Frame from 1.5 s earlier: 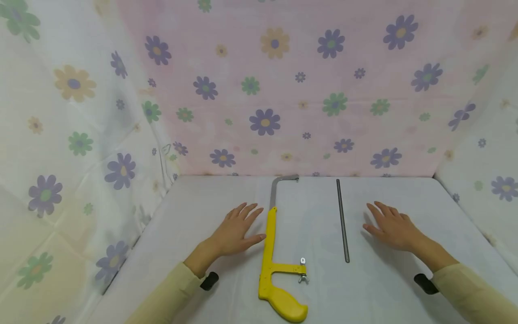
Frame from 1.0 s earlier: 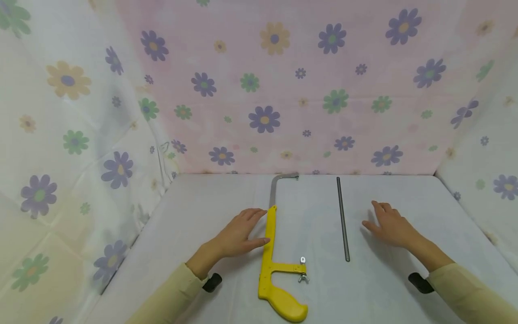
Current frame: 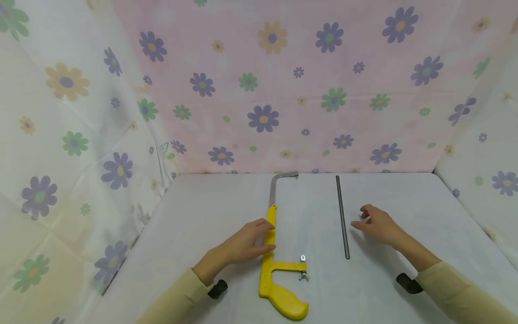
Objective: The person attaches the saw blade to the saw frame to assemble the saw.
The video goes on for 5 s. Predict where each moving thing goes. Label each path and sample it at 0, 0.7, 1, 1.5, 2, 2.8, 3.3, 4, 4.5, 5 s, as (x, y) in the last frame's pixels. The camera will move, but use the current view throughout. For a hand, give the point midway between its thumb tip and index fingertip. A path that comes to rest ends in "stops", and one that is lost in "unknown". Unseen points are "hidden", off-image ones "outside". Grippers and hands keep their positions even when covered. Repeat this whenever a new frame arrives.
left hand: (270, 240) (279, 252) (282, 256) (285, 258) (288, 262) (289, 266) stops
right hand: (351, 218) (343, 222) (343, 222) (341, 221) stops

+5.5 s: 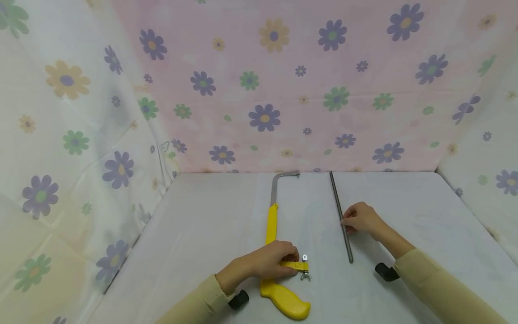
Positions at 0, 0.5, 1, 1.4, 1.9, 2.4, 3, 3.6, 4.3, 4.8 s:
thin metal saw blade: (341, 217) (334, 216) (325, 216) (321, 218) (316, 217) (311, 216) (310, 215) (308, 215) (304, 216) (301, 216)
right hand: (337, 222) (330, 221) (321, 221) (316, 222) (311, 221) (306, 219) (305, 218) (304, 220) (300, 221) (299, 221)

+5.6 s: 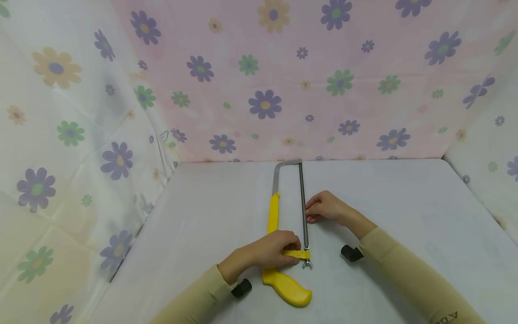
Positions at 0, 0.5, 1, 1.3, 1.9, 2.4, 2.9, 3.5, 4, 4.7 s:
right hand: (300, 211) (301, 212) (300, 215) (302, 217) (309, 234) (310, 250) (308, 259) (304, 264) (302, 265) (305, 269)

